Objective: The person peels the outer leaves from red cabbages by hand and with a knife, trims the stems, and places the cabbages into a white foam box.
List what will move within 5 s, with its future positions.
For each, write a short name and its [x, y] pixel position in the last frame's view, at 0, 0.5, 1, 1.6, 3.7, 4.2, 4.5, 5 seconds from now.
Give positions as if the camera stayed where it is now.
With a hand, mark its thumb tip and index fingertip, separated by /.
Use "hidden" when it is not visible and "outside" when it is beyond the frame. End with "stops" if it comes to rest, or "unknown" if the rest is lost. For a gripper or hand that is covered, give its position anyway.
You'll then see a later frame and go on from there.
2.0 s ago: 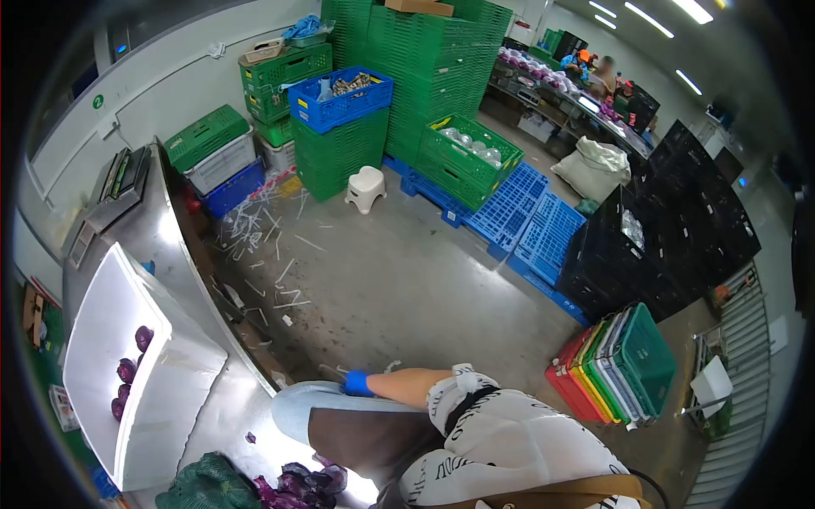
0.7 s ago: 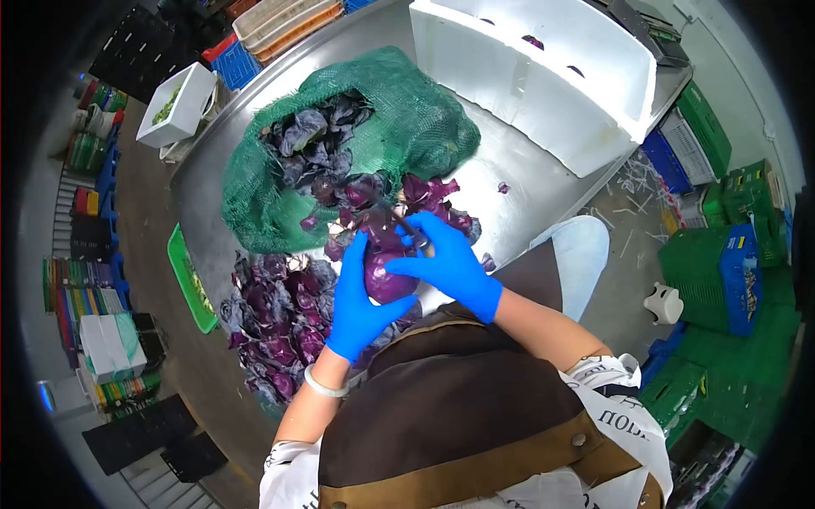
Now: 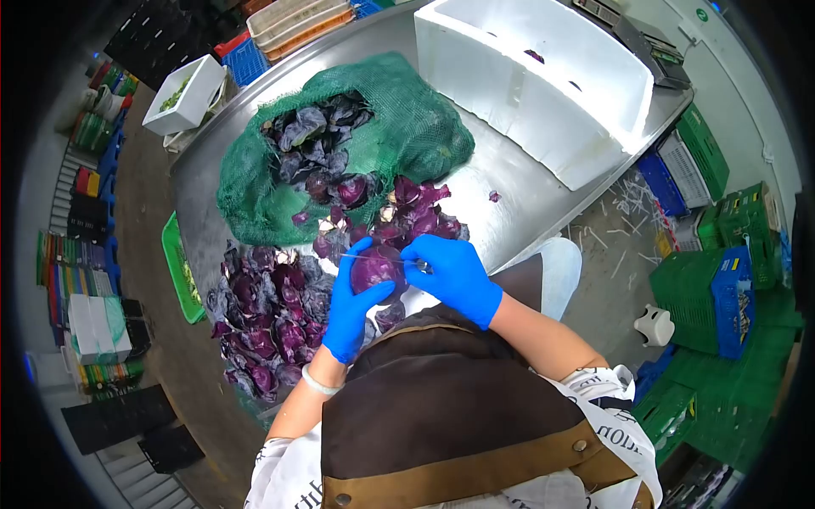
curved knife with wooden handle: [392, 261] [401, 258] [421, 251] [450, 222] hidden hidden hidden [471, 273]
red cabbage: [377, 272] [384, 265] [384, 268] [376, 255] hidden hidden hidden hidden
left hand: [390, 287]/[369, 240] [390, 268]/[376, 239] [392, 293]/[331, 216] [363, 273]/[369, 229] unknown
right hand: [407, 275]/[403, 253] [412, 266]/[413, 251] [403, 279]/[397, 263] [421, 247]/[419, 221] unknown

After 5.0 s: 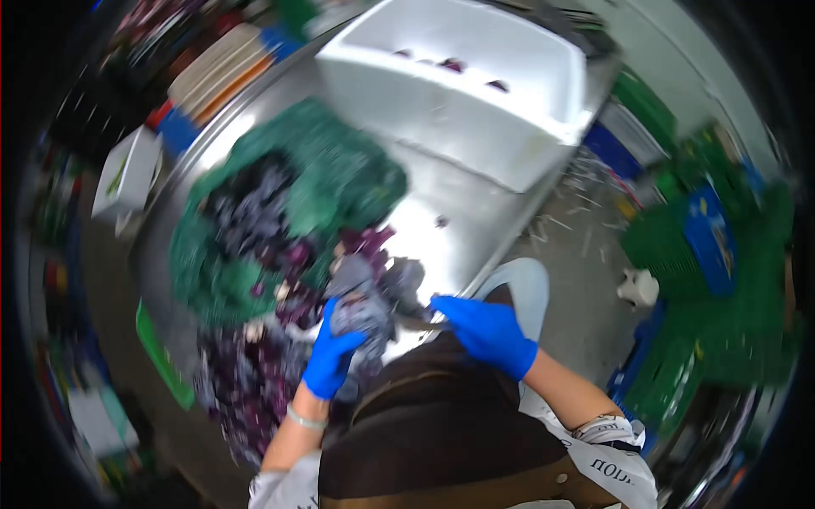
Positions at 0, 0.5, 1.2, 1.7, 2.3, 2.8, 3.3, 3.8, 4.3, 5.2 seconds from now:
curved knife with wooden handle: [427, 323] [369, 340] [363, 289] [351, 283] [345, 315] [336, 337] [322, 315] [330, 300] [338, 285] [331, 329]
red cabbage: [360, 316] [356, 351] [326, 335] [319, 313] [306, 323] [324, 335] [324, 336] [316, 316] [289, 325] [313, 325]
left hand: [360, 338]/[352, 300] [370, 368]/[351, 334] [311, 345]/[305, 312] [319, 329]/[288, 300] [308, 338]/[301, 309] [346, 344]/[322, 317] [344, 345]/[320, 319] [307, 331]/[301, 303] [278, 349]/[287, 302] [330, 337]/[295, 307]
right hand: [455, 326]/[431, 302] [400, 333]/[383, 324] [350, 331]/[352, 299] [339, 325]/[340, 290] [337, 346]/[322, 311] [373, 336]/[329, 319] [346, 326]/[318, 307] [338, 305]/[320, 287] [344, 315]/[342, 256] [356, 337]/[327, 309]

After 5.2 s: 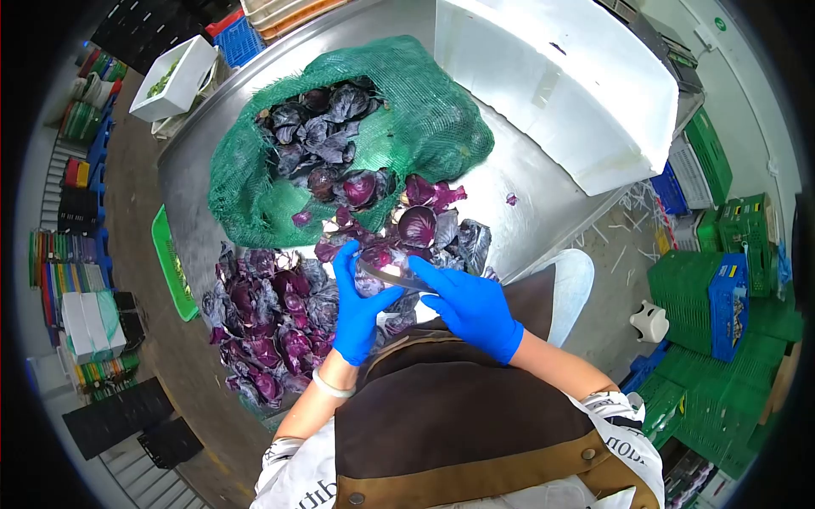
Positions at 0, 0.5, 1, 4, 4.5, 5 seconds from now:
curved knife with wooden handle: [407, 282] [392, 251] [410, 257] hidden hidden hidden
red cabbage: [379, 272] [383, 278] [401, 287] hidden hidden hidden
left hand: [398, 290]/[361, 248] [416, 294]/[366, 260] [400, 302]/[396, 252] unknown
right hand: [429, 298]/[412, 261] [437, 269]/[411, 234] [415, 275]/[415, 258] unknown

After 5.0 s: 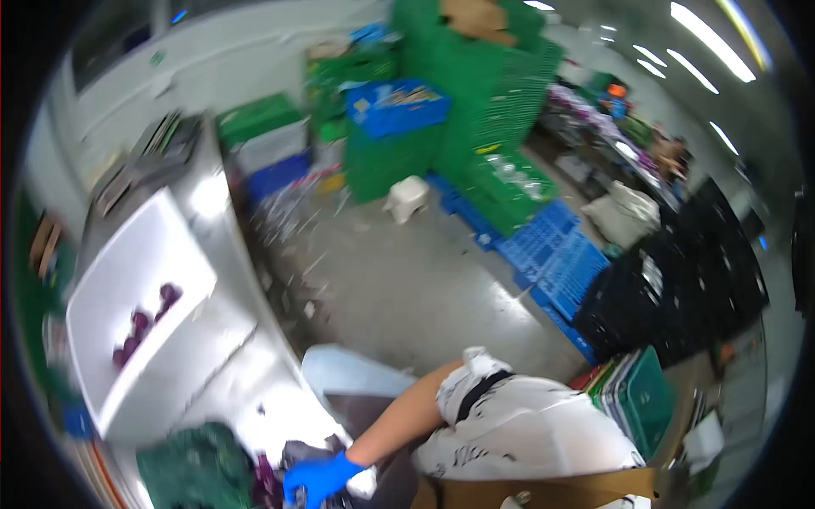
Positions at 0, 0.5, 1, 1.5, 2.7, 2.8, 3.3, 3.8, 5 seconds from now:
curved knife with wooden handle: hidden outside [328, 489] outside outside outside outside [291, 505] outside

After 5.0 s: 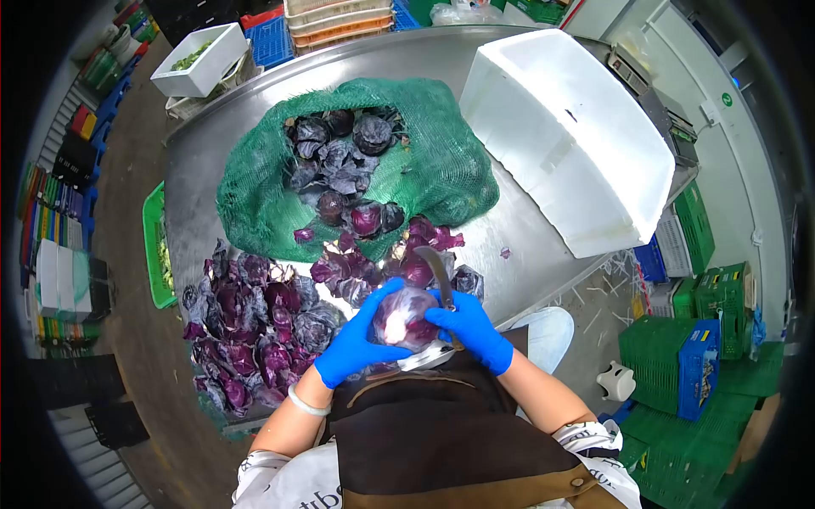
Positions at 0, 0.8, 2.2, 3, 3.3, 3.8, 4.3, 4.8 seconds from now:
curved knife with wooden handle: [444, 290] [447, 276] [411, 290] [442, 287] [448, 289] [453, 289] [479, 306] [471, 314]
red cabbage: [406, 321] [390, 317] [409, 317] [408, 315] [410, 317] [410, 312] [448, 322] [449, 334]
left hand: [410, 351]/[395, 277] [388, 346]/[384, 278] [410, 331]/[398, 296] [415, 347]/[390, 283] [422, 351]/[393, 285] [410, 345]/[390, 281] [426, 340]/[438, 321] [433, 353]/[452, 341]
right hand: [423, 315]/[419, 307] [425, 313]/[428, 293] [448, 321]/[439, 283] [436, 326]/[438, 305] [444, 322]/[448, 313] [453, 306]/[451, 308] [458, 316]/[455, 327] [453, 324]/[454, 337]

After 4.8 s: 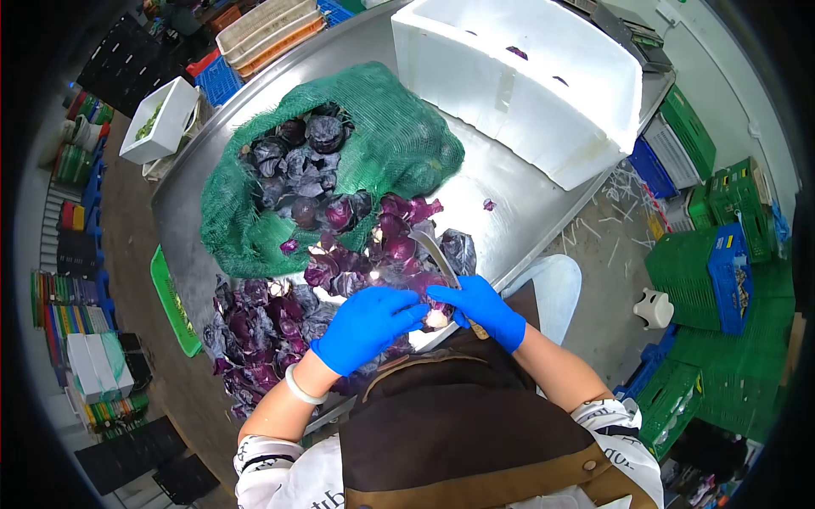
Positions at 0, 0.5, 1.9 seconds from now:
red cabbage: [427, 303] [419, 311] [395, 298]
left hand: [411, 326]/[424, 309] [383, 319]/[394, 308] [414, 329]/[356, 260]
right hand: [430, 292]/[438, 305] [425, 296]/[431, 310] [414, 320]/[409, 261]

